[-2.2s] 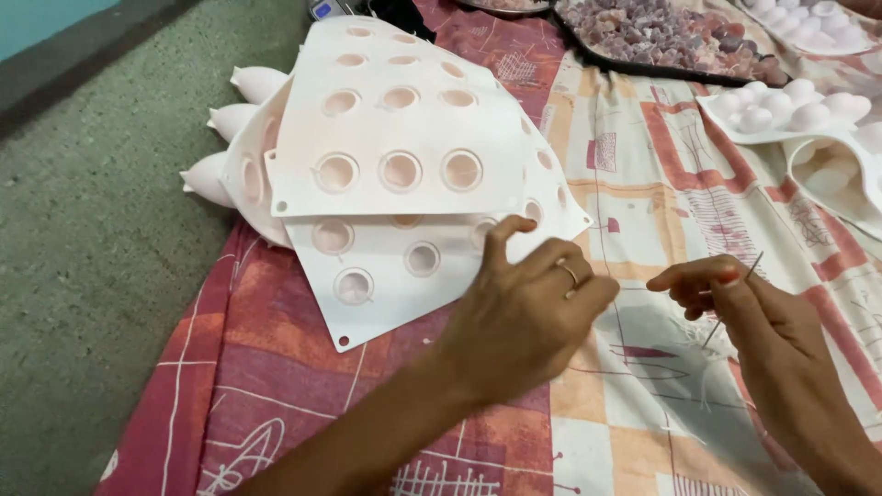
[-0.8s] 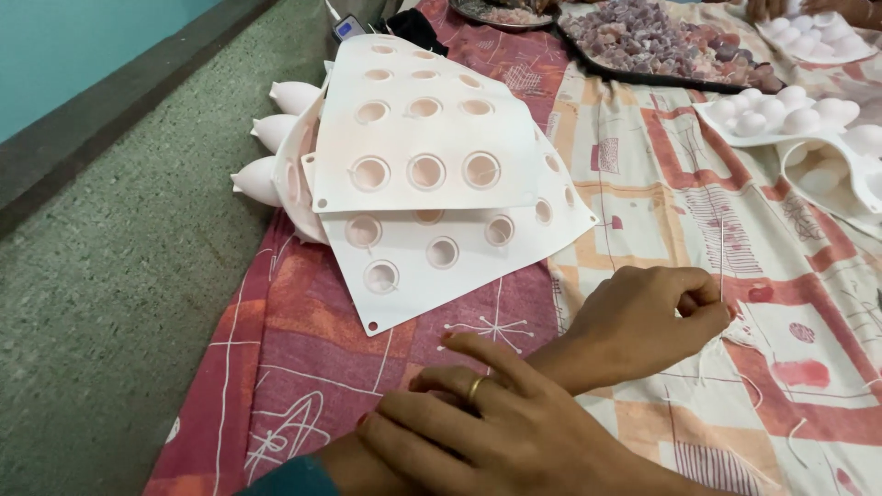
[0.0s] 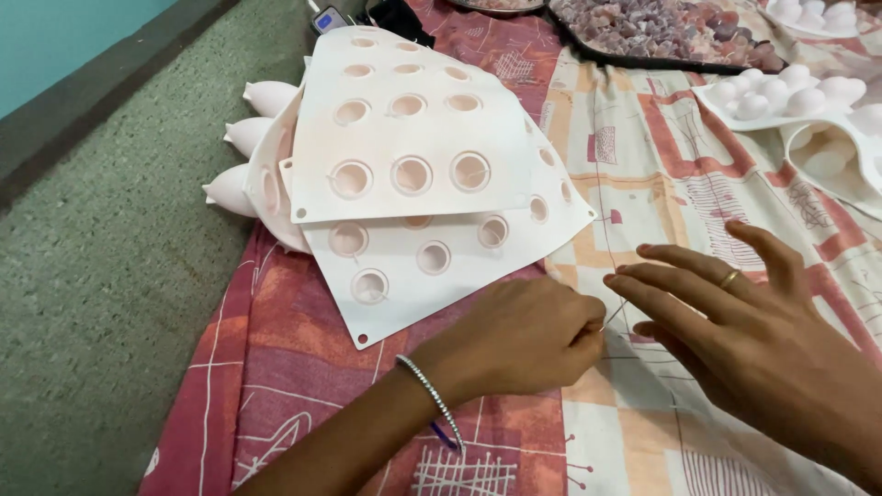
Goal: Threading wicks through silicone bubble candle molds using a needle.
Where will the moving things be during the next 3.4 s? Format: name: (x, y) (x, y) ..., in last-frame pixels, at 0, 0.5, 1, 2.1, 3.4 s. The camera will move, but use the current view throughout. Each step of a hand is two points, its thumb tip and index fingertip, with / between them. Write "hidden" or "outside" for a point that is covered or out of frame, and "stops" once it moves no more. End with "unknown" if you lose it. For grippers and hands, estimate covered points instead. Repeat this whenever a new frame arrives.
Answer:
long metal needle: (612, 314) hidden hidden hidden (533, 240)
left hand: (594, 337)/(571, 346) (810, 447)/(787, 339) outside/(875, 462) (570, 290)/(571, 272) (531, 249)/(552, 275)
right hand: (656, 343)/(621, 287) (587, 329)/(571, 305) (502, 335)/(476, 316) (592, 306)/(578, 300) unknown

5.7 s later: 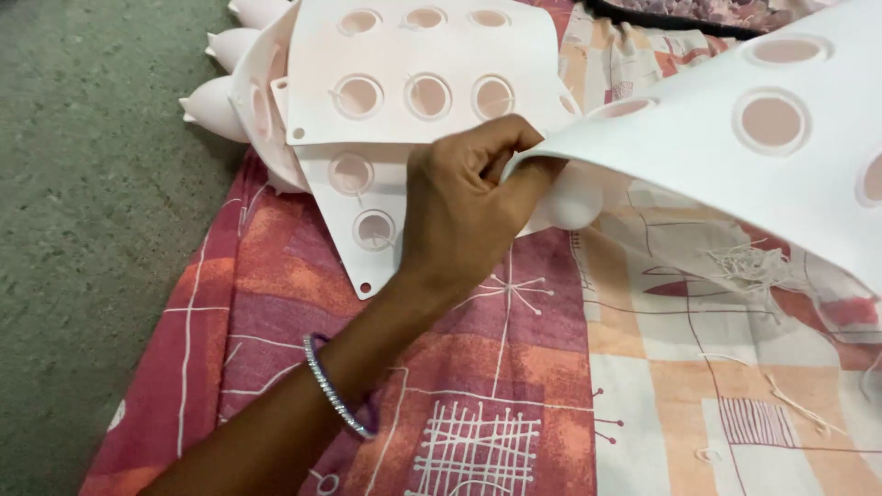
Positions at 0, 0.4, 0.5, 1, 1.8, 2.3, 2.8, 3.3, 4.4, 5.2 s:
white 15-cavity silicone bubble mold: (737, 145) (587, 192) (558, 218) (558, 259) (541, 290) (564, 355) (586, 343) (455, 312) stops
left hand: (557, 161)/(558, 164) (395, 81)/(407, 95) (396, 108)/(383, 127) (394, 174)/(345, 208) (420, 122)/(376, 221) (494, 227)/(482, 254) (520, 236)/(458, 291) (318, 106)/(269, 98) (555, 268)/(574, 268) (556, 254)/(572, 264)

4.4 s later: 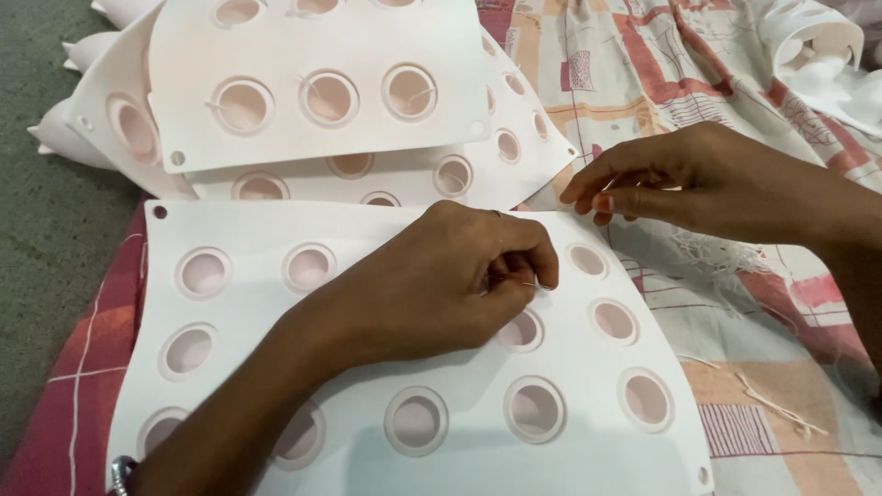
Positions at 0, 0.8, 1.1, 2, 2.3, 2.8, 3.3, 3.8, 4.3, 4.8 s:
bunch of white cotton wicks: (717, 251) (709, 249) (675, 272) (723, 211) (716, 214) stops
single white cotton wick: hidden hidden hidden hidden (603, 319) (560, 352) (561, 326) (563, 304) (567, 298) hidden
left hand: (516, 288)/(538, 285) (515, 273)/(534, 281) (529, 292)/(544, 290) (549, 297)/(549, 291) (549, 303)/(549, 296) (543, 283)/(549, 281) (534, 250)/(527, 265) (532, 249)/(535, 269) (537, 259)/(537, 280) (533, 281)/(538, 288)
right hand: (607, 206)/(580, 193) (727, 241)/(716, 223) (703, 253)/(688, 238) (719, 207)/(691, 196) (657, 255)/(622, 231) (592, 302)/(585, 283) (562, 375)/(540, 343) (593, 306)/(577, 298) (599, 293)/(569, 290) (590, 294)/(579, 289)

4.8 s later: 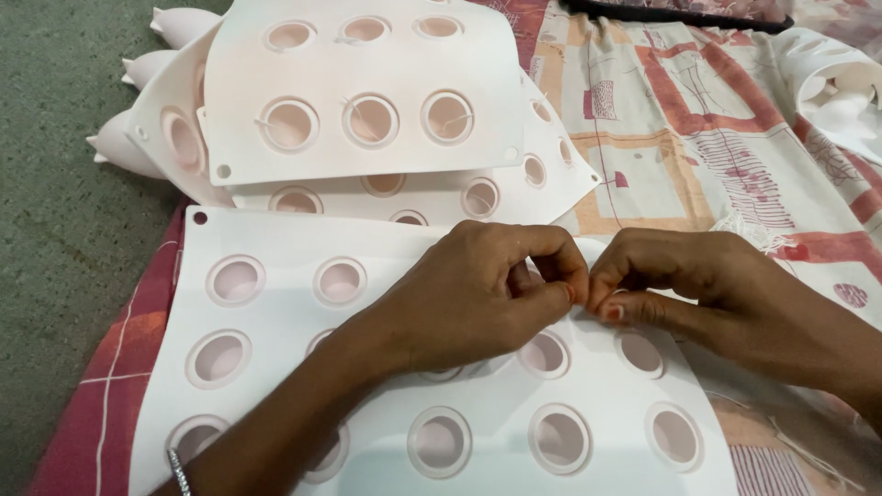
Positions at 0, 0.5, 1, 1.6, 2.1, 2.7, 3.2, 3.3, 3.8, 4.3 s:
left hand: (559, 296)/(563, 303) (557, 295)/(576, 261) (559, 294)/(580, 262) (559, 290)/(580, 258) (572, 296)/(580, 246) stops
right hand: (612, 312)/(601, 307) (610, 268)/(623, 288) (611, 267)/(618, 299) (618, 280)/(595, 275) (616, 276)/(604, 285) (606, 282)/(596, 290) (605, 283)/(594, 290) (606, 282)/(595, 291) (595, 294)/(584, 295) (607, 272)/(601, 281)

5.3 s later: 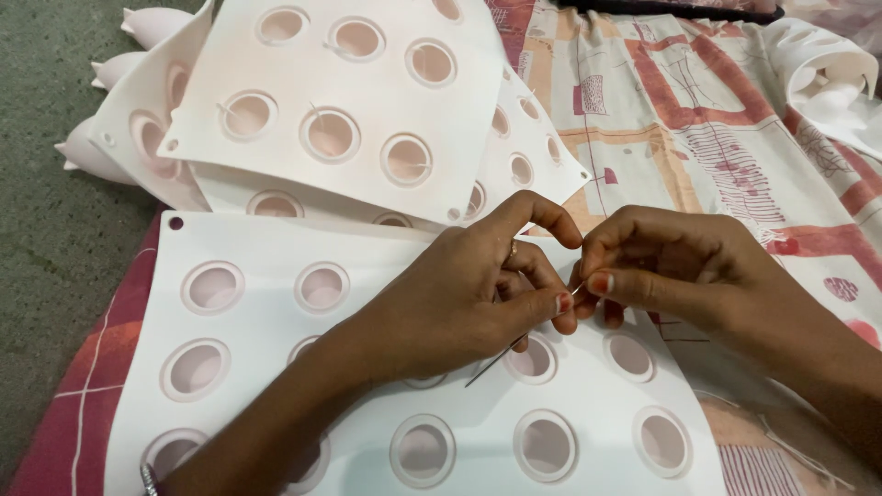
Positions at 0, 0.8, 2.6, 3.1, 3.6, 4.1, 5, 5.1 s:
long metal needle: (522, 335) (797, 161) hidden hidden hidden (603, 291) (523, 275) (512, 275)
white 15-cavity silicone bubble mold: (420, 364) (420, 364) (381, 359) (378, 351) (383, 348) stops
single white cotton wick: (580, 285) (753, 114) hidden hidden hidden hidden (612, 272) (628, 284)
left hand: (560, 299)/(568, 252) (622, 344)/(540, 308) (538, 243)/(509, 300) (544, 246)/(518, 293) (549, 241)/(525, 275) (558, 237)/(565, 209) (553, 267)/(542, 248) (558, 273)/(550, 259)
right hand: (598, 286)/(587, 282) (830, 116)/(814, 109) unknown

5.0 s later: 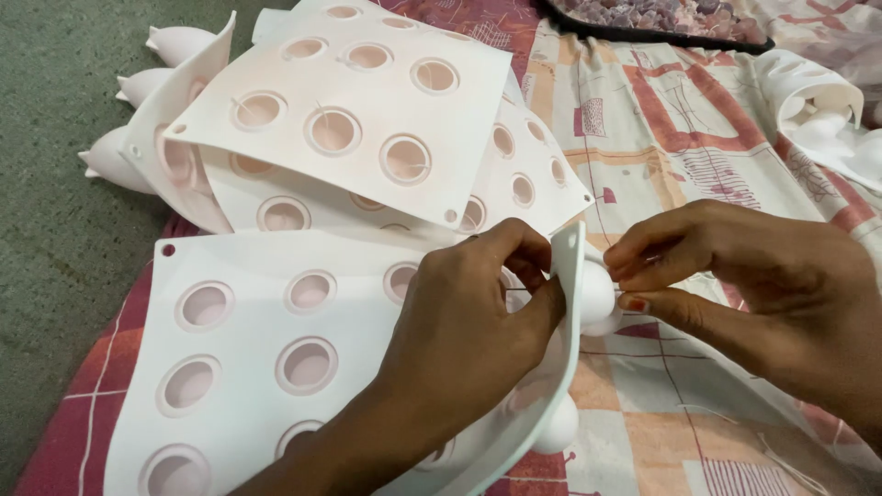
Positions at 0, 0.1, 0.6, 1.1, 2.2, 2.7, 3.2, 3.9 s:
long metal needle: (531, 289) (521, 289) (620, 365) hidden (733, 333) hidden hidden hidden
white 15-cavity silicone bubble mold: (397, 358) (396, 358) (417, 357) stops
single white cotton wick: (617, 289) (634, 302) hidden hidden hidden hidden hidden hidden
left hand: (561, 283)/(550, 264) (566, 289)/(558, 275) (628, 349)/(590, 306) (666, 393)/(632, 295) (634, 458)/(639, 351) (636, 405)/(634, 416) (629, 424)/(628, 425) (639, 385)/(644, 373)
right hand: (647, 307)/(634, 289) (647, 320)/(635, 278) (677, 325)/(664, 331) (650, 403)/(633, 387) (742, 345)/(737, 337) (705, 385)/(691, 397) (701, 388)/(682, 398) (703, 377)/(695, 383)

